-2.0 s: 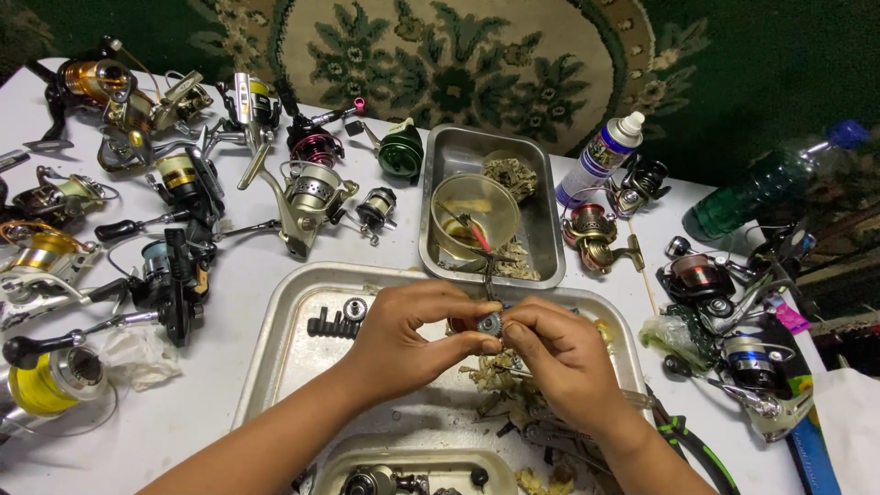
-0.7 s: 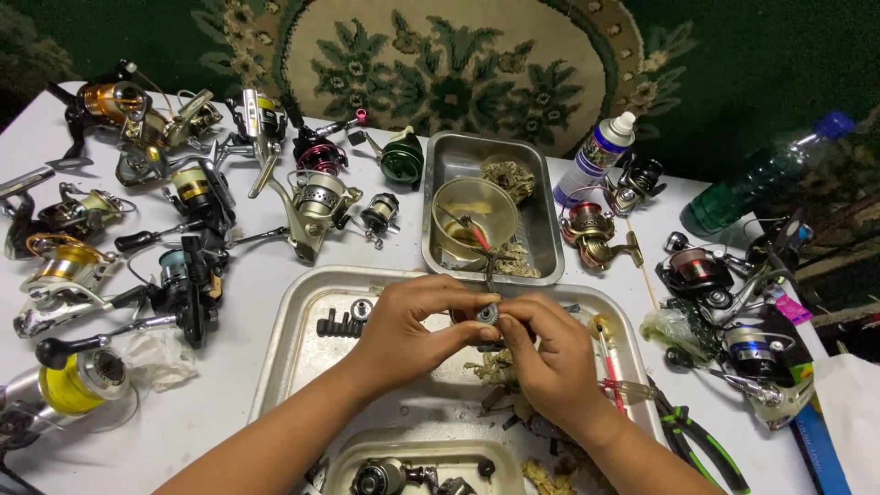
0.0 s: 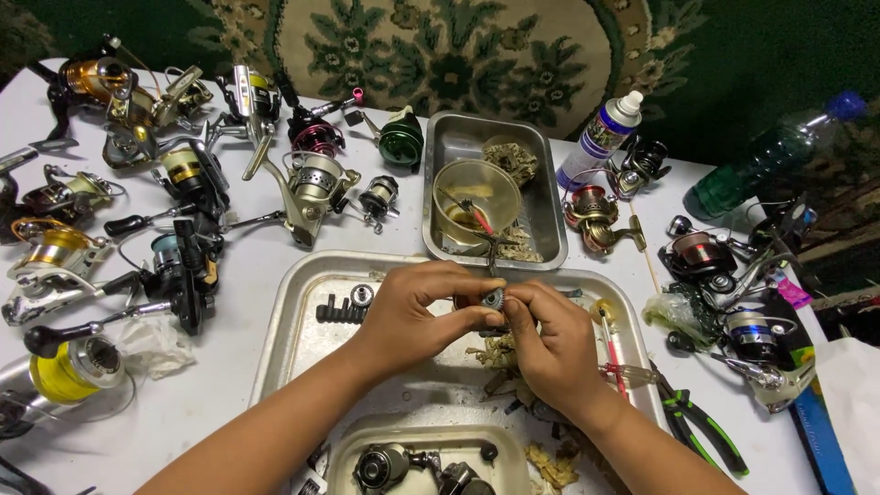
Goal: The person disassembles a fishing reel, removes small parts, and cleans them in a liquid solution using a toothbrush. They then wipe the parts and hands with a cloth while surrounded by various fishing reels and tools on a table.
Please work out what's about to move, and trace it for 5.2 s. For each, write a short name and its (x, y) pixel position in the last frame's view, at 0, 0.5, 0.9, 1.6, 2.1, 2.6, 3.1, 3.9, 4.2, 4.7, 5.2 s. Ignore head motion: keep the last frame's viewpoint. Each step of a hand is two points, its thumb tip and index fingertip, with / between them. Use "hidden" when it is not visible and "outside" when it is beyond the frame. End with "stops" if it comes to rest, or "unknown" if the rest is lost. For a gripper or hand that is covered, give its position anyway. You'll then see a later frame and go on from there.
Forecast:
small grey metal gear: (494, 298) (497, 304) (498, 304) (499, 309) (500, 310) (495, 307) (492, 301) (468, 279) (481, 302) (485, 306) (504, 326)
stained yellowish rag scrap: (553, 465) (553, 465) (553, 465) (553, 465) (553, 465) (553, 465) (553, 465) (553, 465) (539, 458) (578, 448) (532, 341)
left hand: (500, 320)/(503, 285) (503, 328)/(505, 293) (508, 329)/(501, 302) (499, 327)/(506, 290) (499, 326)/(508, 291) (495, 323)/(503, 289) (495, 319)/(502, 287) (468, 294)/(480, 265) (481, 321)/(497, 290) (484, 325)/(500, 294) (505, 345)/(517, 316)
right hand: (507, 303)/(494, 306) (508, 313)/(506, 307) (510, 313)/(517, 311) (510, 316)/(504, 320) (511, 311)/(503, 320) (500, 313)/(497, 319) (501, 308)/(498, 304) (571, 349)/(565, 337) (544, 473)/(540, 443) (594, 458)/(584, 438) (549, 341)/(539, 336)

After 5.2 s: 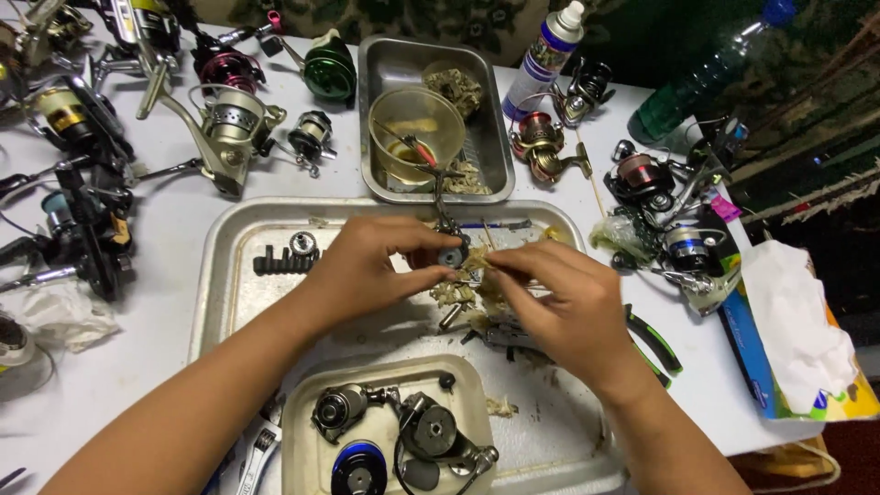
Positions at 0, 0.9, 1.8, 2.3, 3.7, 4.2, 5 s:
small grey metal gear: (450, 256) (438, 235) (473, 226) (471, 228) (456, 223) (459, 205) (445, 223)
stained yellowish rag scrap: (478, 267) (501, 371) stops
left hand: (453, 274)/(462, 243) (439, 257)/(445, 223) (425, 247)/(427, 223) (432, 263)/(429, 238) (442, 254)/(444, 219) (422, 240)/(431, 198) (438, 232)/(442, 200)
right hand: (494, 265)/(484, 261) (530, 300)/(514, 291) (488, 226)/(483, 222) (483, 223)/(476, 220) (470, 223)/(465, 223) (470, 209)/(465, 205) (461, 235)/(456, 224)

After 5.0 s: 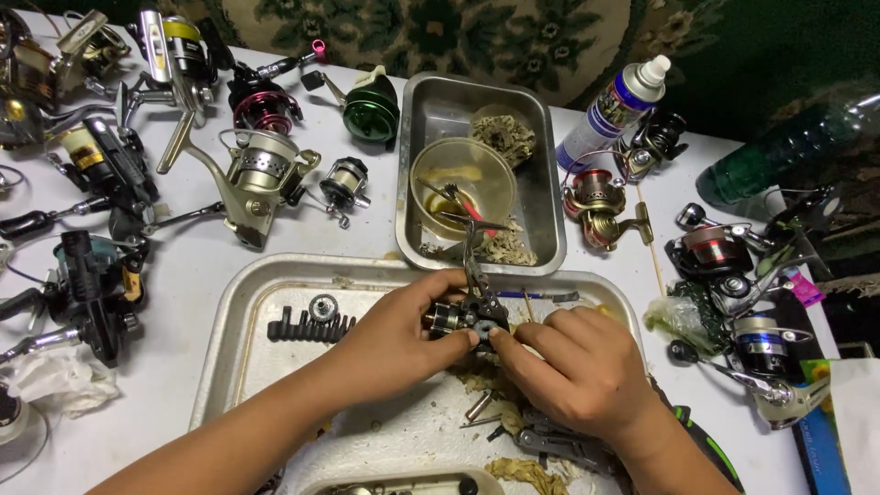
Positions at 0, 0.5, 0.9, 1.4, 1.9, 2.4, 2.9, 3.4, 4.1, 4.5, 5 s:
small grey metal gear: (485, 330) (481, 331) (477, 338) (482, 346) (485, 354) (487, 357) (483, 354) (476, 351) (477, 345) stops
dark opened fishing reel body: (470, 316) (469, 319) (468, 326) (473, 332) stops
left hand: (475, 331)/(482, 284) (475, 339)/(472, 283) (478, 344)/(478, 294) (475, 349)/(482, 300) (479, 352)/(486, 312) (482, 351)/(489, 313) (476, 344)/(489, 308) (469, 343)/(486, 302) (472, 347)/(471, 285) (471, 348)/(466, 311) (472, 343)/(463, 319)
right hand: (503, 349)/(499, 333) (494, 346)/(493, 336) (492, 349)/(507, 318) (493, 349)/(498, 312) (492, 354)/(496, 306) (497, 359)/(498, 308) (491, 353)/(497, 303) (489, 350)/(496, 303) (491, 346)/(495, 304) (496, 342)/(503, 307) (498, 337)/(510, 319)

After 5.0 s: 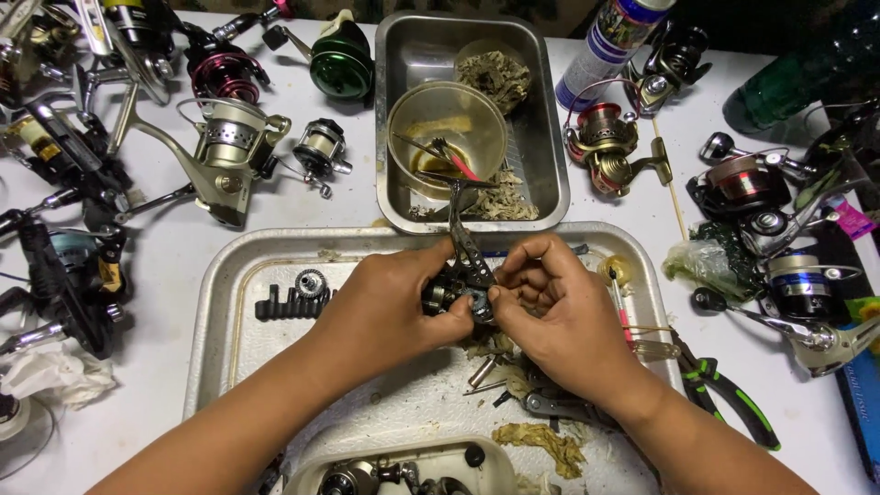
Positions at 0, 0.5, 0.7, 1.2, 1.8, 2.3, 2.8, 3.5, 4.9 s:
small grey metal gear: (478, 304) (472, 280) (471, 283) (474, 285) (477, 298) (481, 300) (474, 311) (474, 313) (469, 293)
dark opened fishing reel body: (465, 293) (460, 274) (457, 277) (458, 279) (464, 292) (468, 296) (464, 292) (462, 294) (457, 283)
left hand: (466, 303)/(455, 279) (462, 307)/(457, 226) (466, 312)/(478, 244) (466, 313)/(456, 240) (473, 326)/(474, 255) (474, 328)/(477, 261) (462, 303)/(461, 255) (465, 311)/(456, 259) (454, 282)/(471, 273)
right hand: (493, 294)/(506, 274) (489, 304)/(474, 283) (483, 314)/(471, 286) (481, 312)/(479, 290) (494, 302)/(493, 279) (495, 303)/(500, 288) (488, 310)/(496, 302) (489, 312)/(499, 300) (481, 317)/(497, 279)

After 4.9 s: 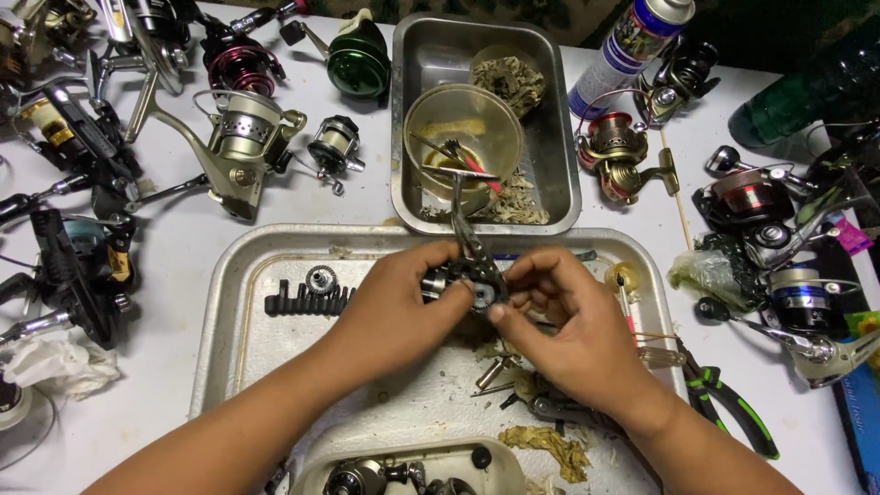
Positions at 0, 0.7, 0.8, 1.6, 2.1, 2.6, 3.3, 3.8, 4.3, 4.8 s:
small grey metal gear: (481, 294) (486, 290) (487, 291) (492, 291) (493, 290) (494, 290) (493, 289) (506, 291) (570, 324) (558, 313)
dark opened fishing reel body: (470, 285) (480, 283) (482, 284) (487, 284) (488, 283) (489, 283) (488, 284) (500, 285) (554, 327) (545, 318)
left hand: (468, 283)/(484, 275) (489, 331)/(478, 280) (488, 328)/(478, 280) (493, 324)/(475, 282) (491, 324)/(473, 283) (492, 326)/(471, 283) (493, 324)/(477, 280) (503, 337)/(492, 282) (421, 174)/(426, 142) (444, 151)/(442, 134)
right hand: (493, 319)/(509, 282) (505, 305)/(519, 260) (504, 305)/(519, 259) (508, 305)/(530, 266) (509, 304)/(529, 268) (509, 303)/(531, 265) (509, 301)/(533, 265) (515, 300)/(537, 258) (593, 321)/(590, 295) (580, 310)/(565, 291)

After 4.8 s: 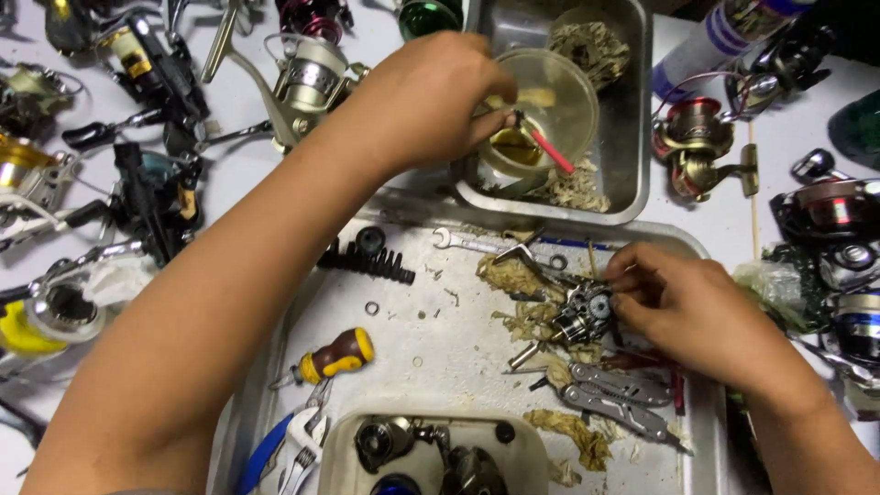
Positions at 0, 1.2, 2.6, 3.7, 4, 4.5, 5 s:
red-handled toothbrush: (545, 144) (545, 144) (557, 163) (584, 144) (606, 129) (568, 183) (577, 133)
translucent round plastic cup: (536, 113) (540, 134) (533, 137) (538, 129) stops
thin metal rod: (498, 113) hidden (520, 148) (525, 111) stops
left hand: (506, 123)/(507, 105) (501, 165)/(499, 149) (502, 149)/(493, 138) (500, 123)/(492, 125) stops
right hand: (622, 305)/(608, 284) (582, 177)/(583, 112) (542, 180)/(535, 155) (579, 172)/(578, 152) (608, 160)/(605, 137) (563, 200)/(549, 190) (577, 155)/(575, 137)

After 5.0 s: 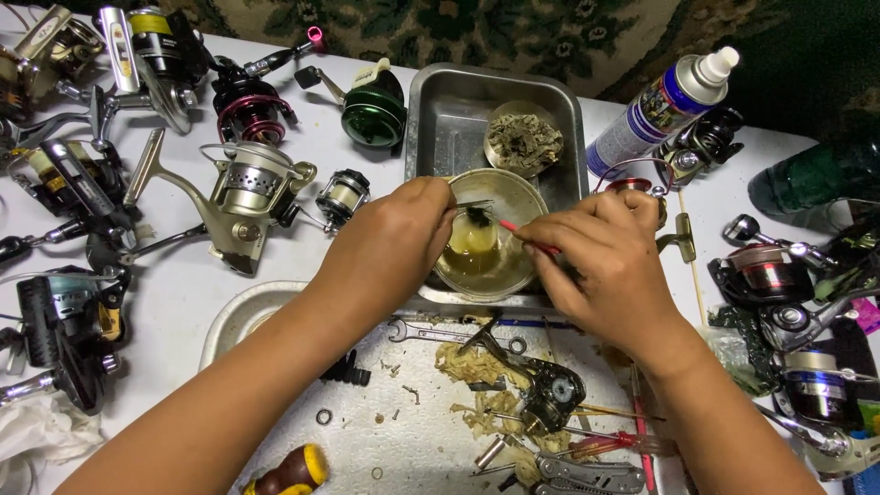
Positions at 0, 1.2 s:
red-handled toothbrush: (524, 235) (536, 260)
right hand: (527, 251)/(522, 234) (530, 269)/(527, 262)

